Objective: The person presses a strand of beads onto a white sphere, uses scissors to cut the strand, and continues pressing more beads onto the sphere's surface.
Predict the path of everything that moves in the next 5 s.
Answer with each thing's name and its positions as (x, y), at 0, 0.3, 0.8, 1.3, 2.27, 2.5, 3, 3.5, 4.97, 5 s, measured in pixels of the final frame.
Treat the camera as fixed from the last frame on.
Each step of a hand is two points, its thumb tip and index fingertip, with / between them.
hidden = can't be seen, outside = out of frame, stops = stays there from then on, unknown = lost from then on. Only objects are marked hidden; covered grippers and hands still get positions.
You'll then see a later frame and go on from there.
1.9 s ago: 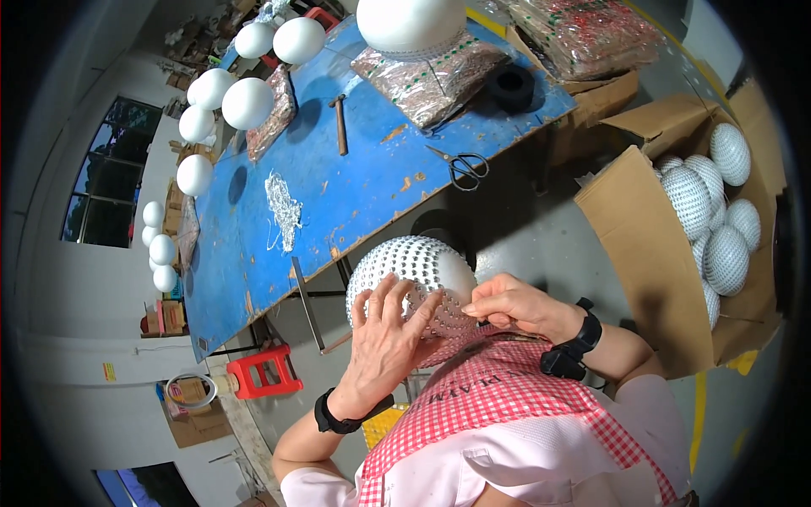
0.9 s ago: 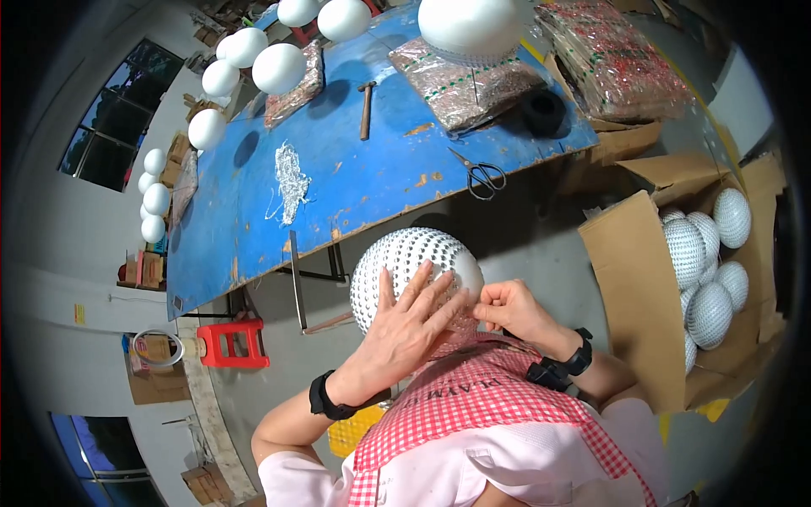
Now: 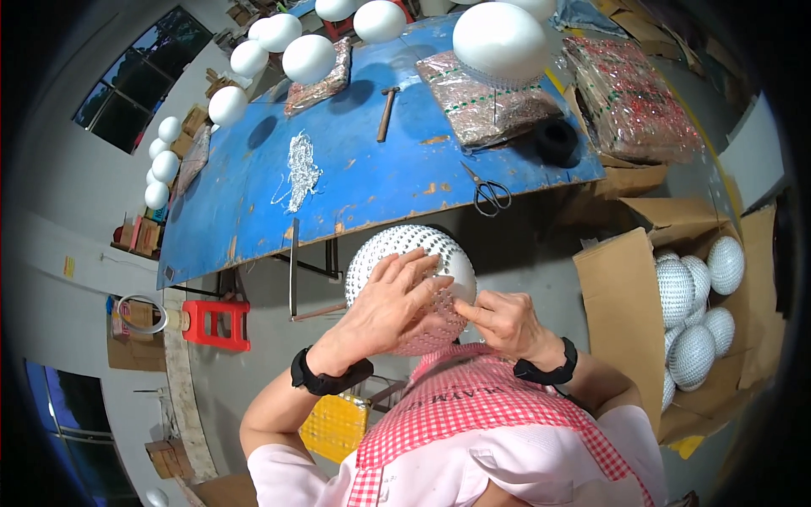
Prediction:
white sphere covered with silver beads: (411, 289) (390, 293) (342, 285) (333, 283) (399, 281) (398, 286) (397, 277) (407, 269) (436, 254) (435, 253)
strand of silver beads: (456, 303) (447, 309) (394, 290) (386, 284) (456, 283) (456, 291) (453, 285) (466, 283) (487, 265) (487, 266)
left hand: (432, 319)/(450, 290) (418, 324)/(430, 298) (370, 300)/(387, 278) (354, 295)/(372, 274) (433, 307)/(446, 272) (432, 315)/(443, 279) (429, 305)/(441, 272) (432, 296)/(451, 265) (458, 280)/(477, 251) (458, 278)/(476, 249)
right hand: (475, 320)/(460, 308) (453, 317)/(449, 306) (416, 310)/(394, 295) (398, 299)/(389, 286) (462, 294)/(456, 283) (463, 299)/(462, 292) (456, 279)/(459, 292) (466, 280)/(471, 287) (486, 269)/(492, 272) (488, 268)/(494, 271)

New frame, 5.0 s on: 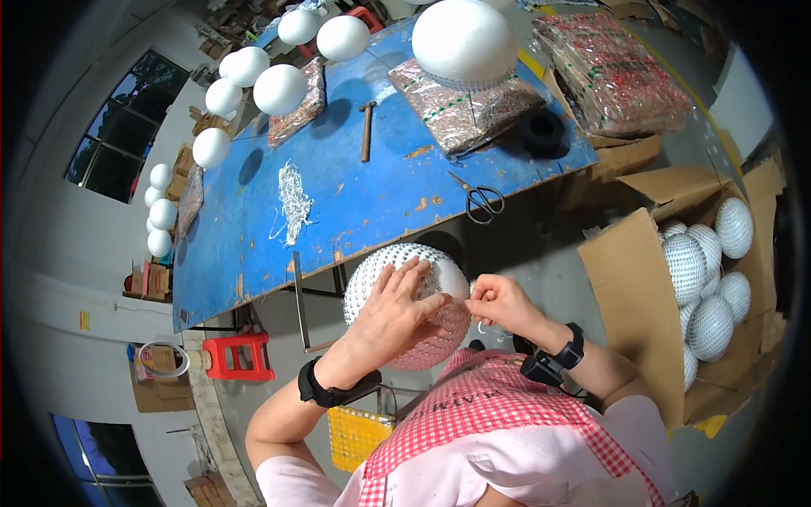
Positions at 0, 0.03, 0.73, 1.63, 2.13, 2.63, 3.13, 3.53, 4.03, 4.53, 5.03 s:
white sphere covered with silver beads: (408, 305) (407, 305) (421, 307) (428, 304) (426, 305) (429, 301) (431, 303) (433, 304) (436, 304) (435, 301) (449, 310)
strand of silver beads: (466, 303) (467, 303) (470, 299) (479, 307) (475, 303) (483, 301) (482, 304) (487, 305) (487, 305) (484, 305) (495, 310)
left hand: (434, 327)/(449, 297) (433, 326)/(448, 295) (446, 321)/(456, 296) (447, 312)/(463, 295) (441, 311)/(464, 295) (452, 311)/(467, 292) (458, 317)/(471, 295) (462, 318)/(473, 294) (461, 317)/(474, 300) (463, 321)/(473, 302) (482, 331)/(491, 305)
right hand: (465, 307)/(472, 309) (468, 306)/(474, 307) (473, 305)/(473, 298) (480, 308)/(482, 311) (481, 304)/(479, 298) (481, 298)/(484, 299) (480, 302)/(482, 308) (485, 303)/(488, 310) (486, 305)/(489, 309) (485, 305)/(490, 311) (498, 309)/(505, 309)

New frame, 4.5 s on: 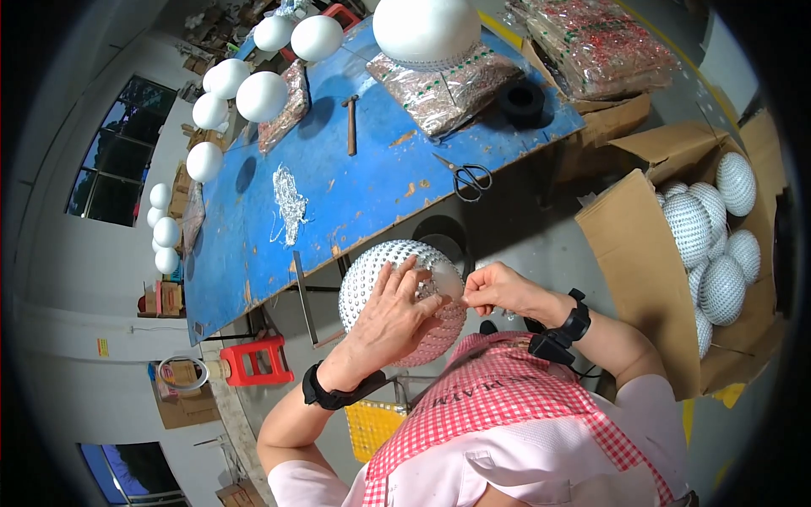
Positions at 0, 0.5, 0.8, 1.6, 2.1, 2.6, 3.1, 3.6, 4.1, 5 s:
white sphere covered with silver beads: (403, 303) (419, 311) (408, 317) (388, 328) (386, 329) (381, 328) (379, 336) (379, 337) (369, 343) (335, 372)
strand of silver beads: (463, 300) (476, 304) (473, 314) (457, 326) (453, 330) (457, 323) (446, 329) (447, 334) (435, 341) (389, 360)
left hand: (435, 322)/(445, 300) (458, 331)/(465, 303) (443, 338)/(453, 312) (439, 355)/(437, 330) (433, 359)/(438, 339) (429, 355)/(435, 322) (407, 360)/(430, 337) (414, 364)/(428, 344) (394, 362)/(408, 330) (376, 383)/(351, 340)
right hand: (463, 301)/(470, 306) (478, 304)/(487, 302) (469, 315)/(479, 317) (457, 327)/(465, 328) (454, 333)/(465, 331) (449, 326)/(461, 324) (449, 329)/(458, 327) (456, 340)/(450, 334) (458, 339)/(432, 340) (416, 366)/(392, 362)

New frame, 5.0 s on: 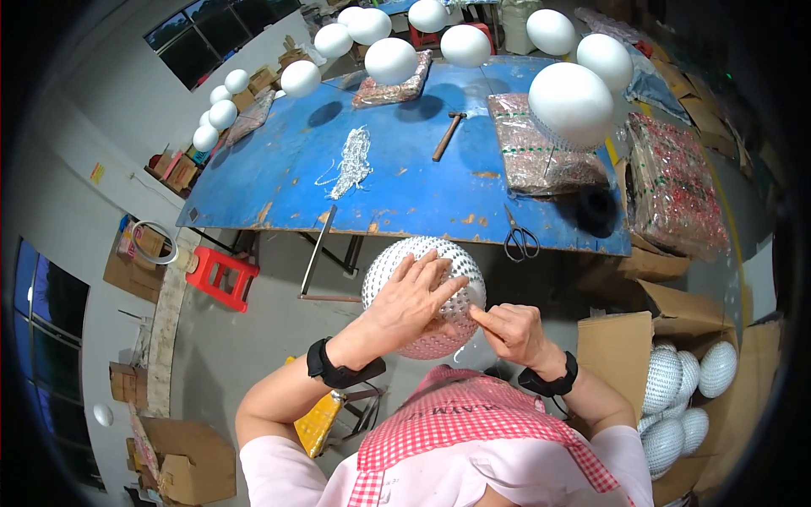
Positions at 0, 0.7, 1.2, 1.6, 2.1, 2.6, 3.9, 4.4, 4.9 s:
white sphere covered with silver beads: (423, 298) (424, 298) (428, 295) (438, 292) (458, 283) (486, 280) (501, 282) stops
strand of silver beads: (470, 311) (468, 306) (478, 305) (490, 300) (504, 298) (522, 296) stops
left hand: (452, 323)/(461, 277) (454, 320)/(462, 277) (460, 308)/(467, 274) (466, 307)/(485, 290) (482, 306)/(500, 277) (498, 305)/(518, 279) (519, 303)/(534, 285) (515, 300)/(528, 293) (511, 312)/(533, 288)
right hand: (486, 325)/(475, 311) (483, 318)/(476, 306) (490, 317)/(483, 305) (496, 300)/(495, 301) (504, 293)/(508, 304) (521, 290)/(524, 300) (528, 296)/(532, 304) stops

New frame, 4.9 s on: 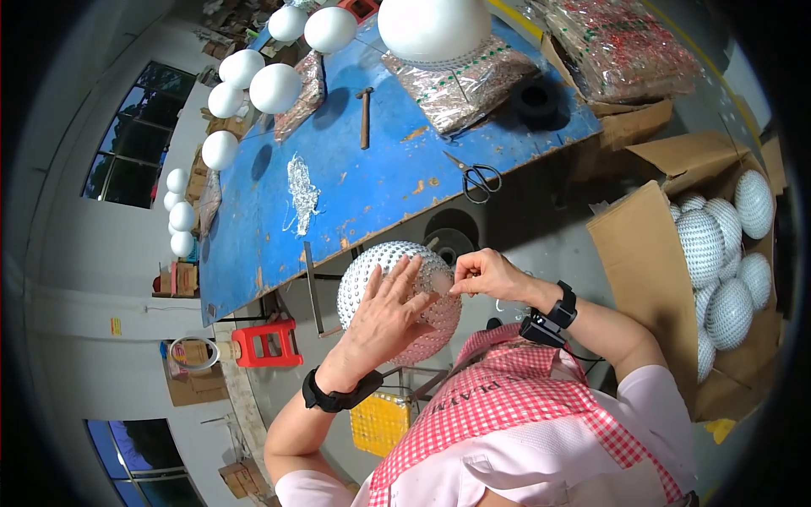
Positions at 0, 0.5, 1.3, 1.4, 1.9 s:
white sphere covered with silver beads: (399, 302) (389, 307) (382, 312) (381, 313) (371, 318)
strand of silver beads: (451, 292) (446, 294) (441, 310) (437, 310) (429, 312)
left hand: (424, 328)/(436, 293) (429, 341)/(426, 287) (417, 345)/(416, 305) (416, 345)/(417, 311) (411, 357)/(406, 304)
right hand: (453, 293)/(462, 289) (447, 297)/(456, 293) (438, 313)/(451, 317) (438, 313)/(451, 313) (431, 315)/(442, 306)

